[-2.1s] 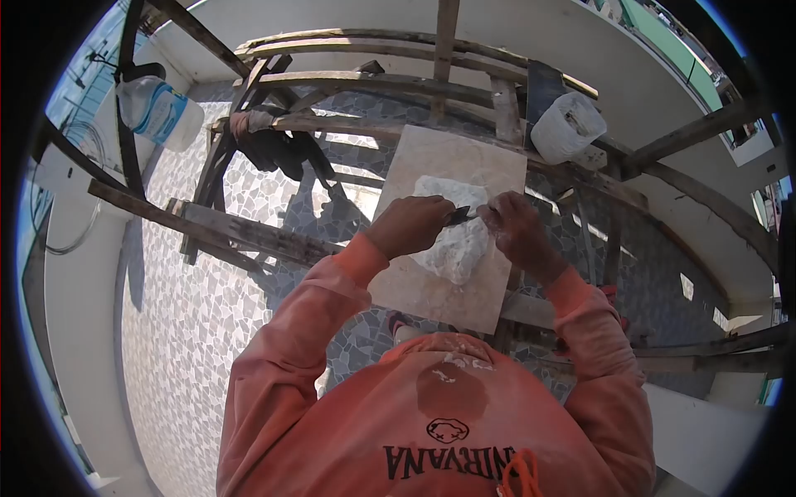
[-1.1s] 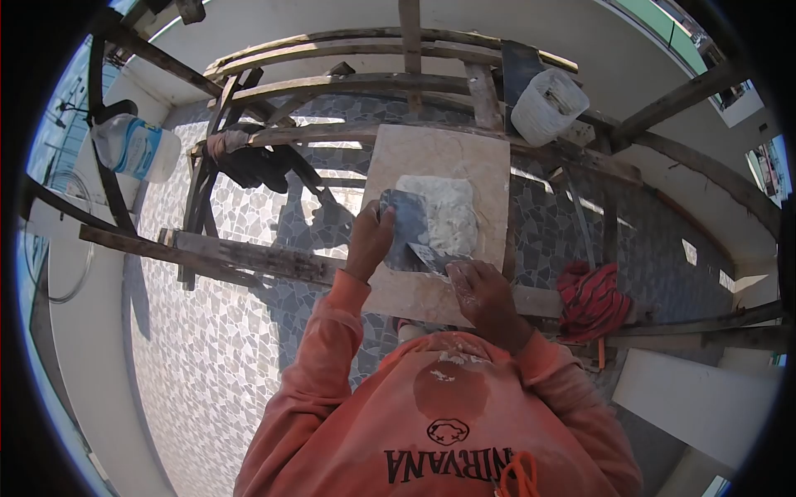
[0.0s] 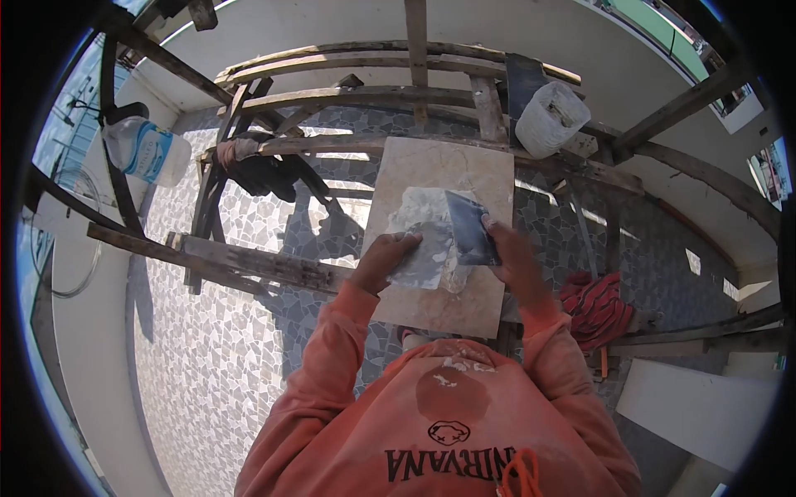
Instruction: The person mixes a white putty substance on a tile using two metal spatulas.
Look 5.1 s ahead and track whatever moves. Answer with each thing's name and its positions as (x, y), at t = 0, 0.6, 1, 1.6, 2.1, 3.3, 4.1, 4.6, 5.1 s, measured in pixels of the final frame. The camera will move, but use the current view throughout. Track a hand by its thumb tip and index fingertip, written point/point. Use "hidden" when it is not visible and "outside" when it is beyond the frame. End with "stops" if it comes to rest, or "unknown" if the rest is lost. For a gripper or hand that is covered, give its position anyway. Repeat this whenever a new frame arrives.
grey metal spatula: (423, 256) (407, 222) (429, 239) (403, 225) (442, 219) (427, 231) (424, 241) (414, 243) (432, 274)
bluish metal spatula: (471, 229) (477, 276) (464, 248) (471, 252) (453, 255) (469, 250) (462, 230) (497, 238) (471, 221)
left hand: (417, 235)/(422, 245) (401, 207)/(409, 216) (424, 217)/(432, 228) (395, 203)/(391, 210) (424, 234)/(423, 221) (400, 262)/(432, 236) (415, 224)/(422, 218) (402, 222)/(408, 215) (435, 241)/(447, 250)
right hand: (487, 219)/(480, 229) (489, 256)/(486, 264) (482, 237)/(470, 230) (491, 246)/(483, 243) (479, 253)/(472, 250) (501, 242)/(487, 230) (484, 262)/(464, 241) (514, 253)/(504, 233) (487, 201)/(474, 214)

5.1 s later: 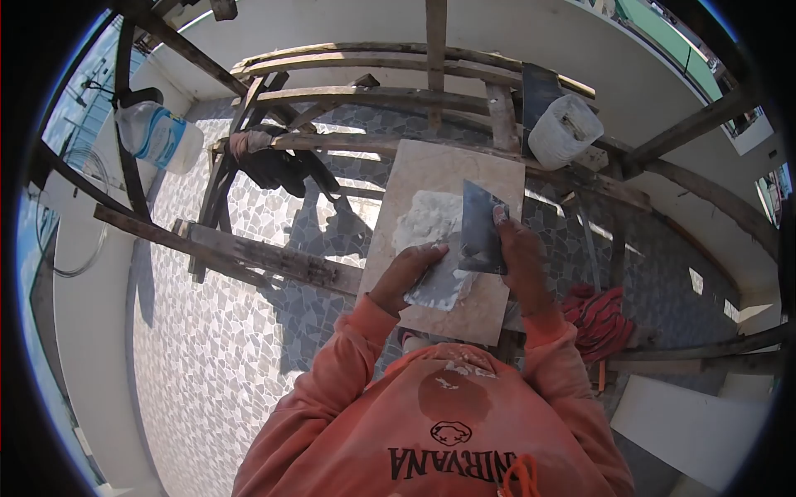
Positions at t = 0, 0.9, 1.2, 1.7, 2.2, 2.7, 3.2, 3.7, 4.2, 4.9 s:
grey metal spatula: (439, 278) (411, 231) (412, 237) (401, 261) (434, 228) (406, 238) (396, 237) (409, 223) (398, 213) (444, 213)
bluish metal spatula: (481, 229) (478, 270) (450, 283) (453, 243) (478, 240) (487, 319) (456, 316) (447, 264) (437, 279) (435, 317)
left hand: (445, 246)/(456, 256) (404, 209)/(410, 209) (407, 217)/(402, 216) (401, 236)/(392, 225) (424, 230)/(427, 220) (406, 223)/(402, 217) (394, 219)/(392, 219) (413, 211)/(412, 205) (404, 203)/(402, 197) (439, 211)/(447, 204)
right hand: (498, 210)/(485, 222) (495, 294)/(494, 274) (462, 314)/(455, 288) (471, 257)/(465, 248) (493, 254)/(489, 245) (500, 318)/(499, 324) (469, 318)/(467, 320) (436, 267)/(445, 271) (441, 282)/(448, 282) (445, 324)/(444, 321)

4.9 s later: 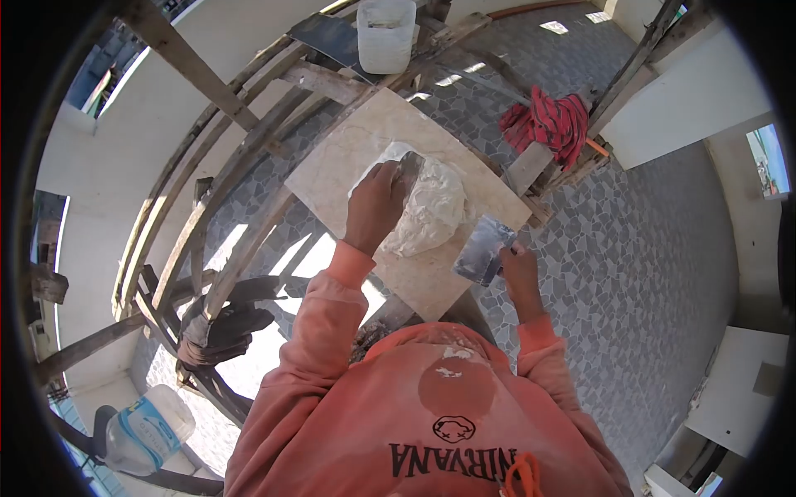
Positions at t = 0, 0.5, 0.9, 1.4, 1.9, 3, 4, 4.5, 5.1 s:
grey metal spatula: (407, 176) (402, 186) (434, 192) (408, 171) (388, 169) (390, 168) (395, 162) (359, 137) (299, 194)
bluish metal spatula: (485, 250) (445, 246) (440, 211) (447, 272) (403, 246) (402, 265) (398, 189) (443, 234) (368, 159)
left hand: (403, 180)/(399, 169) (402, 182)/(391, 176) (431, 191)/(424, 187) (402, 175)/(400, 171) (382, 174)/(381, 164) (379, 173)/(380, 167) (387, 165)/(387, 157) (357, 136)/(352, 131) (282, 183)/(282, 196)
right hand: (497, 244)/(493, 243) (456, 239)/(453, 237) (442, 203)/(439, 206) (462, 270)/(463, 264) (416, 245)/(420, 233) (412, 273)/(416, 265) (402, 182)/(398, 174) (456, 232)/(455, 226) (384, 149)/(371, 147)

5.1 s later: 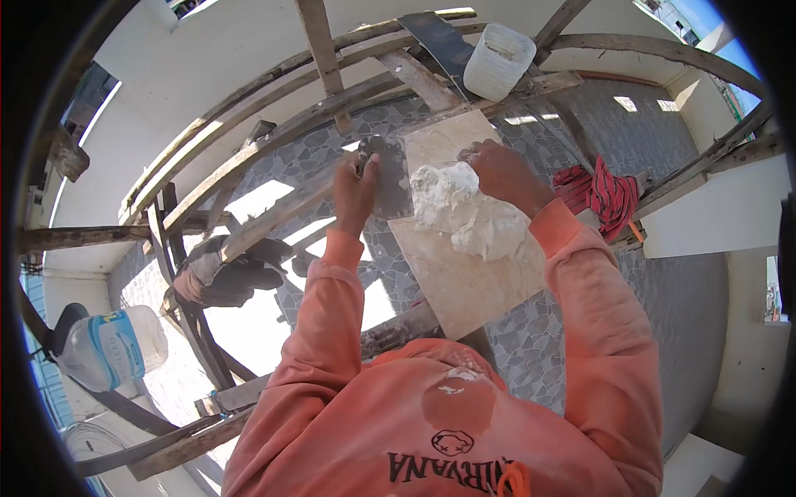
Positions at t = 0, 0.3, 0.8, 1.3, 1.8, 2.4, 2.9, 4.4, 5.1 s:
grey metal spatula: (387, 176) (382, 213) (422, 149) (469, 240) (443, 342) (464, 313) (468, 312) (482, 277) (427, 250)
bluish metal spatula: (463, 171) (424, 178) (435, 155) (445, 134) (412, 158) (460, 178) (454, 166) (504, 199) (499, 228)
left hand: (376, 159)/(368, 170) (364, 198)/(365, 211) (389, 151)/(405, 156) (436, 251)/(443, 246) (420, 361)/(418, 352) (438, 319)/(436, 311) (440, 319)/(439, 311) (456, 280)/(461, 278) (406, 245)/(403, 238)
right hand: (481, 168)/(469, 162) (446, 178)/(446, 180) (447, 162)/(439, 164) (449, 125)/(438, 121) (411, 148)/(398, 154) (472, 160)/(464, 170) (462, 145)/(452, 156) (516, 210)/(507, 203) (503, 250)/(498, 240)

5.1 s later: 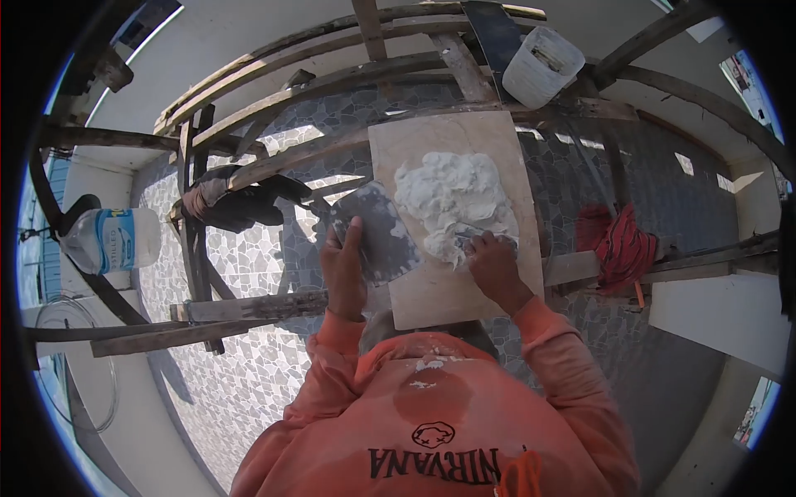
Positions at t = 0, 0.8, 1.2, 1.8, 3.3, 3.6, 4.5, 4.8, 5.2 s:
grey metal spatula: (377, 232) (345, 228) (349, 236) (378, 234) (451, 198) (480, 217) (452, 174) (459, 179) (470, 202)
bluish metal spatula: (476, 236) (452, 241) (468, 237) (500, 300) (496, 252) (488, 239) (420, 265) (429, 244) (445, 229)
left hand: (355, 221)/(359, 214) (332, 209)/(338, 205) (338, 218)/(346, 215) (374, 219)/(372, 226) (455, 189)/(442, 189) (482, 210)/(478, 204) (448, 173)/(444, 164) (451, 181)/(449, 171) (462, 204)/(463, 198)
right hand: (472, 259)/(471, 248) (439, 252)/(443, 242) (456, 250)/(459, 240) (513, 307)/(517, 299) (509, 247)/(510, 242) (498, 234)/(500, 234) (427, 274)/(435, 266) (442, 251)/(446, 242) (452, 229)/(453, 221)

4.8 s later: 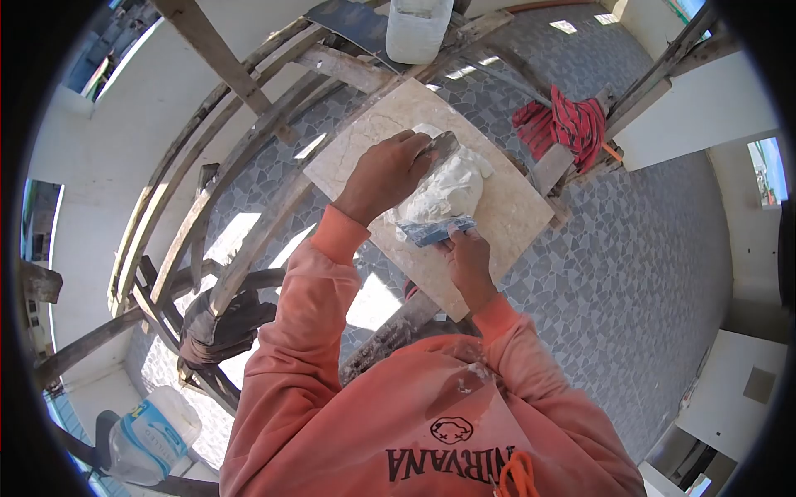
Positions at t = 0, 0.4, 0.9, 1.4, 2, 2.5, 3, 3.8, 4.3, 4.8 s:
grey metal spatula: (438, 152) (452, 168) (414, 150) (443, 164) (433, 159) (419, 137) (436, 177) (435, 139) (464, 185) (440, 162)
bluish metal spatula: (435, 230) (443, 206) (501, 249) (470, 207) (461, 262) (403, 237) (415, 207) (467, 235) (460, 208) (492, 244)
left hand: (434, 157)/(423, 151) (448, 174)/(443, 168) (406, 156)/(404, 150) (440, 166)/(433, 162) (431, 161)/(424, 157) (414, 143)/(409, 131) (430, 177)/(428, 170) (431, 145)/(425, 139) (459, 190)/(455, 181) (433, 169)/(429, 165)
right hand: (451, 228)/(448, 218) (451, 201)/(445, 195) (513, 250)/(511, 244) (479, 204)/(476, 197) (473, 267)/(474, 257) (405, 245)/(408, 234) (419, 205)/(420, 193) (477, 242)/(478, 229) (457, 208)/(457, 196) (503, 251)/(502, 239)

